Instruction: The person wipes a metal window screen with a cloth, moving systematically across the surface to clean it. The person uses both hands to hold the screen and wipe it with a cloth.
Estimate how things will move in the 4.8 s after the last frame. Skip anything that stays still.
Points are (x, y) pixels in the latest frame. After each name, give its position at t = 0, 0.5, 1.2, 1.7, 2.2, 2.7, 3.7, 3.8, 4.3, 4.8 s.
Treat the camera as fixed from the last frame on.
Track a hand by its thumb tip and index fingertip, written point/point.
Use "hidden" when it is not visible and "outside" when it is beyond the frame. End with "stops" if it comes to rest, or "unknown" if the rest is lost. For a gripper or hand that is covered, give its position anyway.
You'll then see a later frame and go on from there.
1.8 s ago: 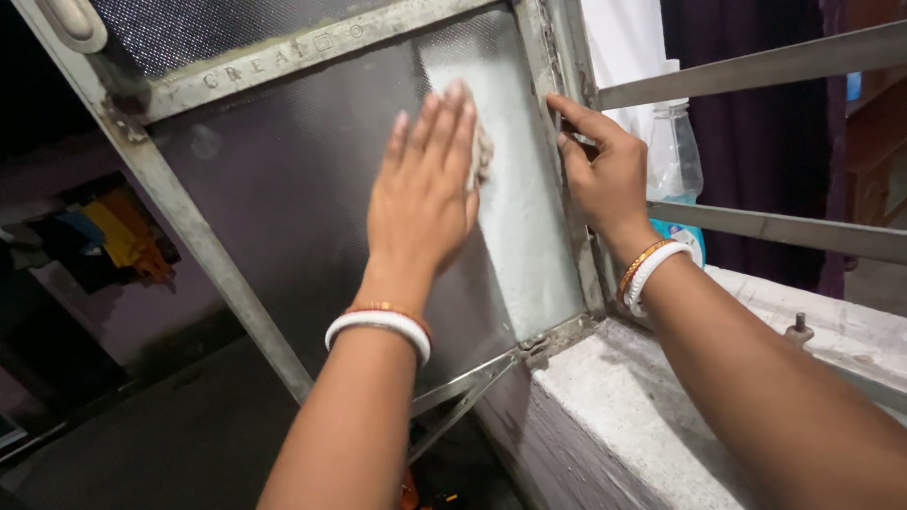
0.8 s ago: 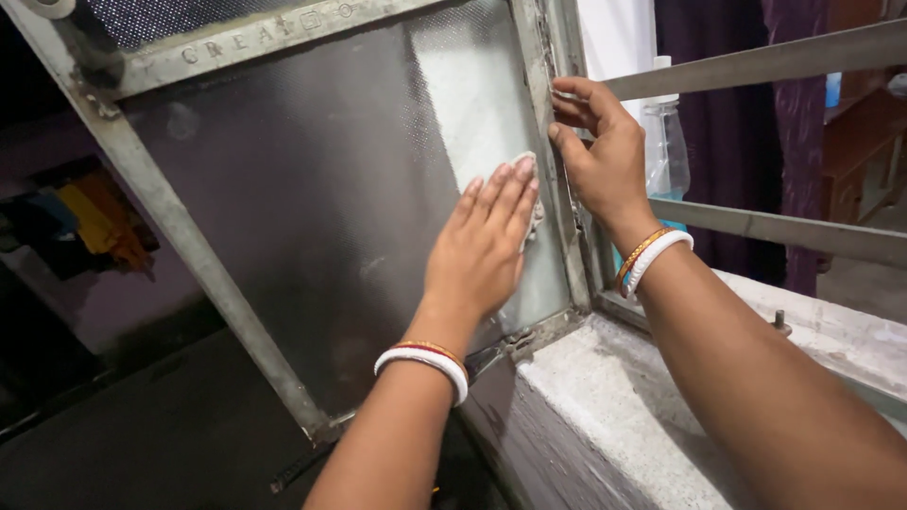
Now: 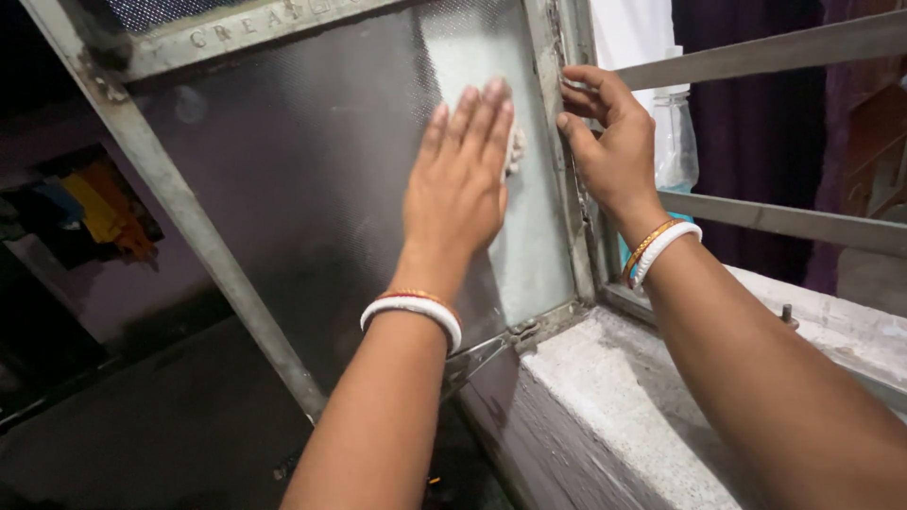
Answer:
off-white cleaning cloth: (509, 144) (509, 193) (463, 163) (470, 208) (457, 216) (439, 225) (329, 214) (378, 229) (367, 261) (355, 292)
left hand: (497, 175)/(502, 103) (479, 211)/(506, 157) (449, 198)/(461, 129) (457, 238)/(472, 176) (452, 253)/(459, 193) (435, 265)/(438, 201) (359, 239)/(302, 190) (402, 257)/(363, 206) (396, 275)/(342, 242) (386, 305)/(326, 276)

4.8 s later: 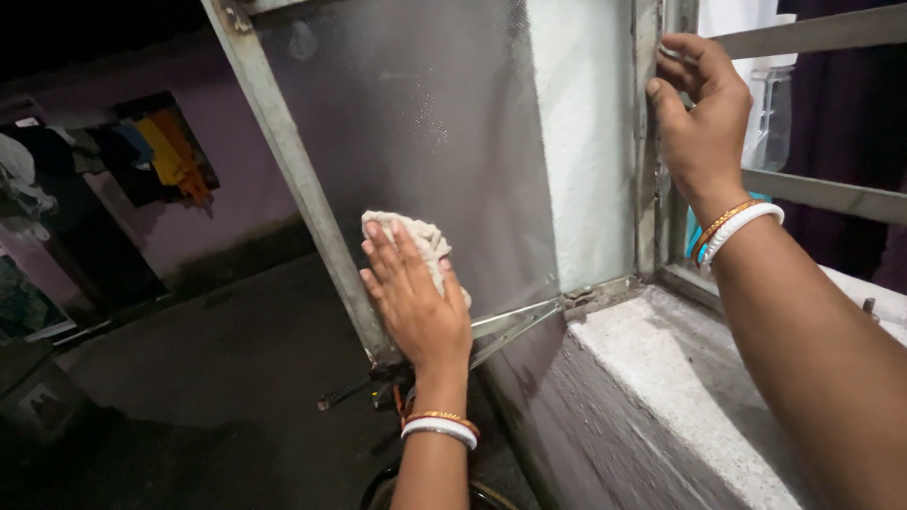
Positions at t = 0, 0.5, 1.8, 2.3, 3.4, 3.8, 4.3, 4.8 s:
off-white cleaning cloth: (417, 244) (416, 250) (366, 201) (394, 216) (396, 257) (419, 302) (428, 298) (435, 276)
left hand: (443, 260)/(392, 224) (443, 268)/(391, 232) (433, 227)/(363, 198) (373, 298)/(332, 270) (339, 297)/(359, 289) (338, 290)/(358, 290) stops
right hand: (652, 85)/(665, 42) (652, 85)/(662, 46) (392, 267)/(363, 217) (402, 240)/(372, 208) (433, 287)/(383, 256) (446, 321)/(397, 303) (457, 319)/(411, 297) (463, 299)/(417, 274)

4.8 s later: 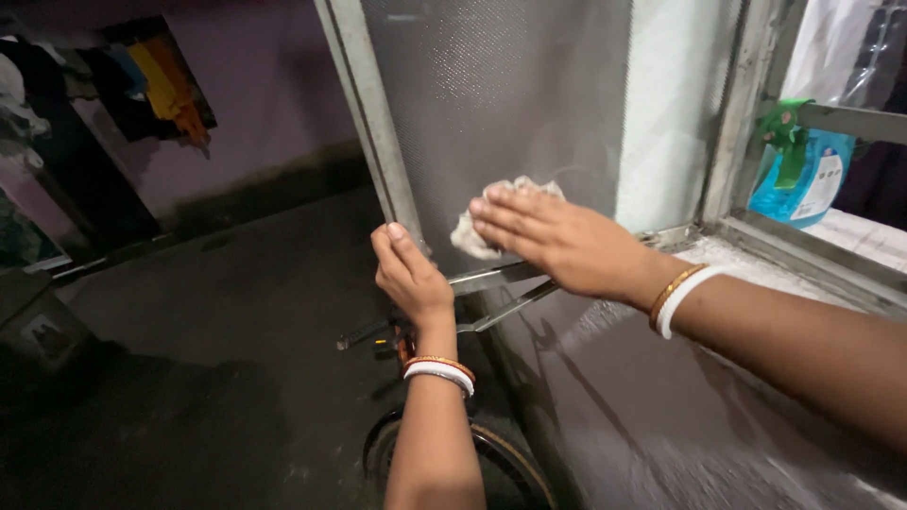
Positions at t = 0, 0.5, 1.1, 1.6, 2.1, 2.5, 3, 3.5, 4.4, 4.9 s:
off-white cleaning cloth: (493, 220) (518, 191) (541, 196) (576, 152) (612, 124) (627, 203) (653, 211) (655, 192) (671, 155) (659, 190)
left hand: (392, 227)/(407, 232) (392, 228)/(407, 233) (394, 227)/(409, 232) (395, 225)/(408, 230) (403, 219)/(385, 215) (589, 206)/(583, 150) (568, 225)/(575, 168) stops
right hand: (522, 245)/(474, 216) (545, 221)/(500, 185) (569, 226)/(525, 192) (603, 190)/(561, 148) (642, 161)/(605, 126) (660, 229)/(604, 206) (679, 238)/(631, 211) (682, 224)/(641, 187) (695, 178)/(666, 153) (698, 226)/(664, 179)

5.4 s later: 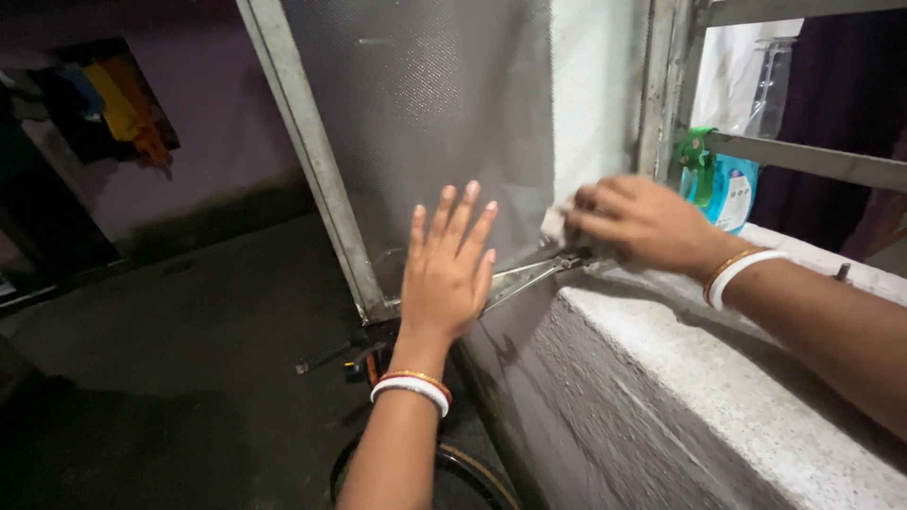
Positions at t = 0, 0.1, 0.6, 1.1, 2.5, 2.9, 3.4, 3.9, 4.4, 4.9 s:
off-white cleaning cloth: (567, 222) (581, 170) (560, 178) (503, 201) (513, 27) (462, 33) (523, 16) (482, 26) (466, 23) (510, 0)
left hand: (490, 253)/(492, 205) (473, 257)/(473, 209) (373, 236)/(334, 194) (346, 229)/(310, 205) (329, 24)/(309, 26) (319, 25)/(306, 23) (312, 21)/(297, 29) (311, 18)/(297, 19) (321, 31)/(306, 35) (313, 39)/(296, 41)
right hand: (598, 245)/(564, 209) (605, 204)/(583, 161) (588, 205)/(567, 163) (538, 235)/(504, 195) (537, 57)/outside (486, 76)/(464, 8) (545, 49)/outside (509, 65)/outside (487, 69)/(468, 2) (528, 41)/outside

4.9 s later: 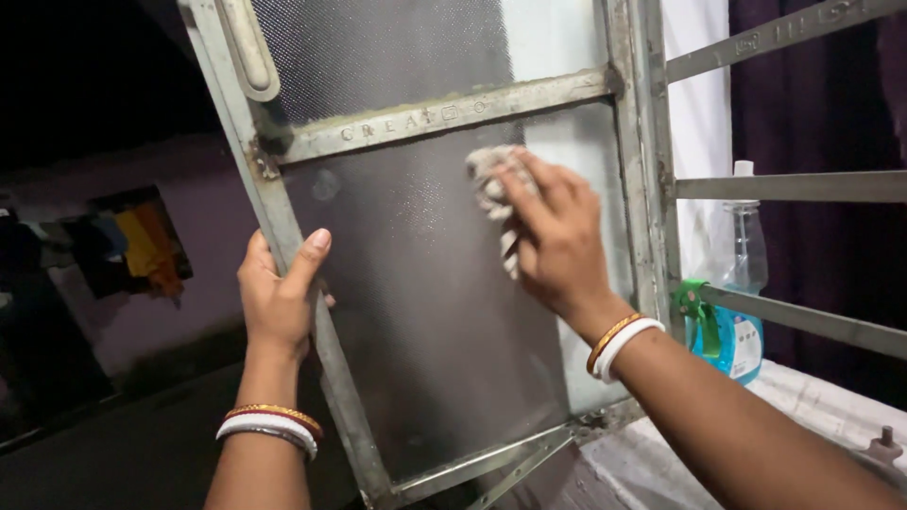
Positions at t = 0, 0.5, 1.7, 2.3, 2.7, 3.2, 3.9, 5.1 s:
off-white cleaning cloth: (496, 191) (475, 211) (509, 246) (546, 247) (576, 175) (573, 145) (595, 163) outside
left hand: (321, 231)/(306, 229) (323, 228)/(309, 228) (325, 209)/(306, 223) (328, 209)/(307, 223) (322, 183)/(306, 189) (340, 166)/(319, 152) (367, 114)/(354, 108) outside
right hand: (517, 220)/(498, 171) (500, 244)/(479, 195) (522, 263)/(510, 212) (558, 263)/(552, 211) (596, 198)/(578, 143) (588, 168)/(580, 105) (600, 193)/(610, 136) outside

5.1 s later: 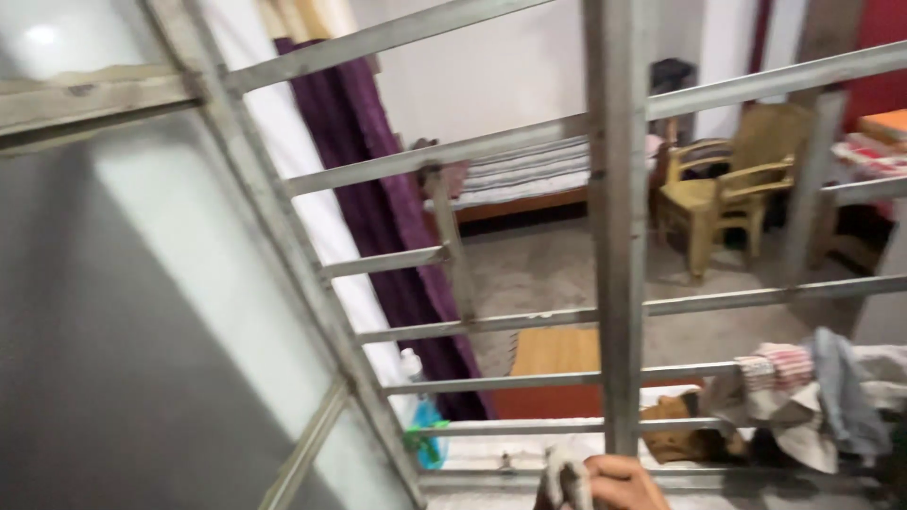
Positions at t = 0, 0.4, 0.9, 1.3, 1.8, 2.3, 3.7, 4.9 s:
off-white cleaning cloth: (568, 479) (703, 409) (876, 241) outside hidden hidden hidden hidden
left hand: (585, 454)/(570, 417) (697, 450)/(671, 392) (861, 317)/(838, 226) outside unknown
right hand: (576, 503)/(577, 487) (756, 490)/(747, 442) unknown

